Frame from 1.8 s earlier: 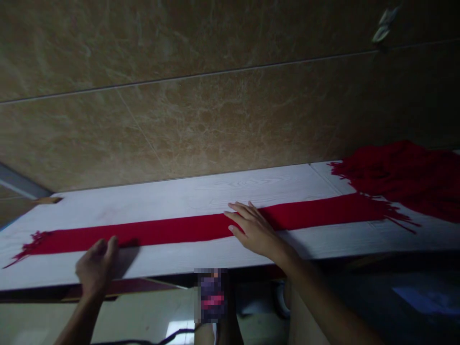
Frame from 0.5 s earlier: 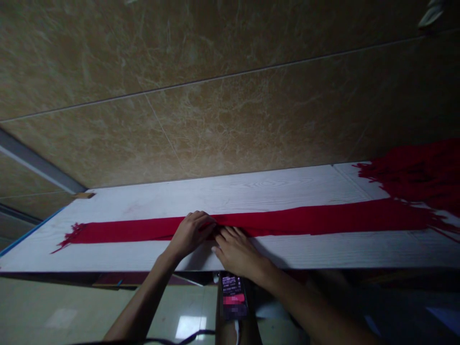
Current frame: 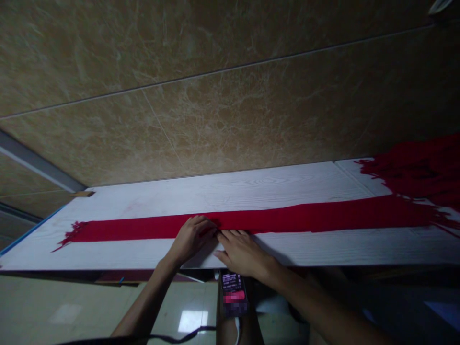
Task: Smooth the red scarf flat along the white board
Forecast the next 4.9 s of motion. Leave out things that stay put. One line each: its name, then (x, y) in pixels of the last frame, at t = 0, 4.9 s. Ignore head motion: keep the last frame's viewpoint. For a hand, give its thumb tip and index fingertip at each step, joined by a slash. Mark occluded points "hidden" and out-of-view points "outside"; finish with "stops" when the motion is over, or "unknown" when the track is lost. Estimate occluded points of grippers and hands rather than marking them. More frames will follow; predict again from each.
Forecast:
long folded red fringed scarf: (224, 221) (239, 222)

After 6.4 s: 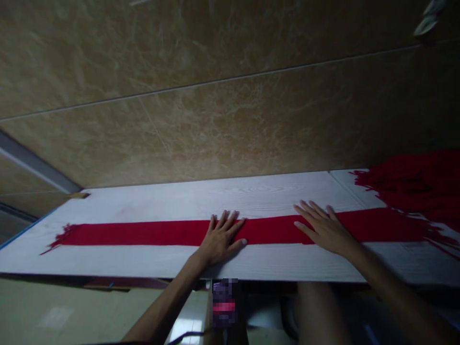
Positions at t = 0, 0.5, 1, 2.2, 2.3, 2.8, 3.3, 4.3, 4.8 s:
left hand: (246, 241)/(244, 219) (236, 234)/(235, 215) (235, 233)/(232, 215) (234, 220)/(230, 220) (234, 220)/(230, 221) (234, 217)/(226, 223) (235, 218)/(225, 225) (229, 216)/(230, 218) (230, 218)/(229, 219)
right hand: (297, 223)/(294, 207) (295, 221)/(292, 208) (296, 222)/(291, 208) (239, 212)/(243, 217) (239, 213)/(244, 219) (240, 213)/(244, 220) (240, 214)/(245, 222) (240, 214)/(245, 220) (244, 214)/(245, 218)

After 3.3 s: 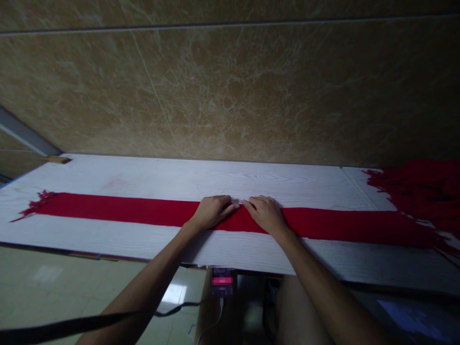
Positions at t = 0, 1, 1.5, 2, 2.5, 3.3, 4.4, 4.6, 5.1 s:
left hand: (238, 205)/(226, 211) (232, 202)/(232, 204) stops
right hand: (243, 201)/(248, 209) (244, 201)/(248, 208) (248, 202)/(248, 206) (242, 206)/(245, 200) stops

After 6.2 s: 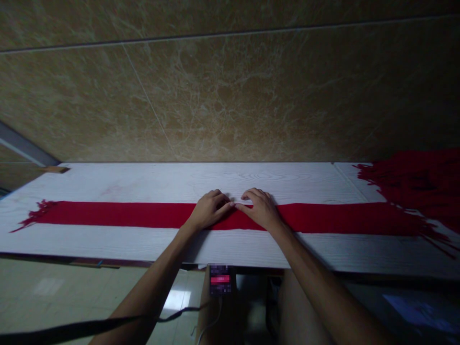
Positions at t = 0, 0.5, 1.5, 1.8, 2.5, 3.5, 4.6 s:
left hand: (233, 203)/(229, 206) (232, 202)/(229, 205) (233, 202)/(229, 206) (233, 202)/(229, 206) (229, 206)/(229, 206) (226, 208)/(230, 206) (220, 228)/(225, 226)
right hand: (236, 204)/(241, 201) (236, 204)/(241, 202) (235, 203)/(241, 202) (235, 203)/(241, 202) (239, 204)/(242, 202) (238, 206)/(242, 203) (247, 206)/(240, 205)

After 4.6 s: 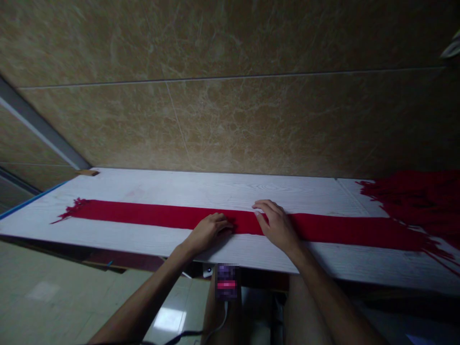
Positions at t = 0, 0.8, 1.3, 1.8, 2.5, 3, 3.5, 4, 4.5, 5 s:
long folded red fringed scarf: (236, 221) (234, 220) (231, 219) (231, 219) (231, 219) (232, 217) stops
left hand: (231, 231)/(235, 230) (227, 223)/(230, 225) (201, 211)/(201, 201) (190, 214)/(186, 201) (190, 215)/(187, 202) (206, 217)/(205, 202) (224, 218)/(232, 211) (223, 213)/(228, 213) stops
right hand: (256, 212)/(249, 210) (226, 237)/(226, 233) (222, 236)/(225, 233) (220, 236)/(225, 230) (220, 235)/(227, 228) (225, 231)/(230, 226) (229, 232)/(229, 229) (227, 232)/(225, 221) (226, 232)/(224, 220) (225, 234)/(223, 217)

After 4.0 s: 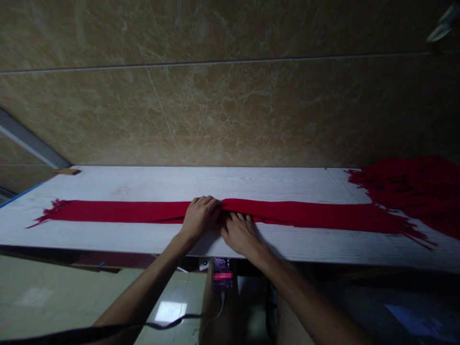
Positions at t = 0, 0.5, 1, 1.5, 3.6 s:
long folded red fringed scarf: (226, 206) (225, 207) (225, 207) (224, 207) (225, 216)
left hand: (216, 207)/(220, 206) (214, 206)/(220, 204) (214, 205)/(219, 203) (214, 210)/(220, 206) (144, 212)/(152, 205)
right hand: (221, 225)/(219, 215) (220, 225)/(217, 214) (219, 228)/(216, 211) (218, 227)/(217, 218) (242, 224)/(235, 222)

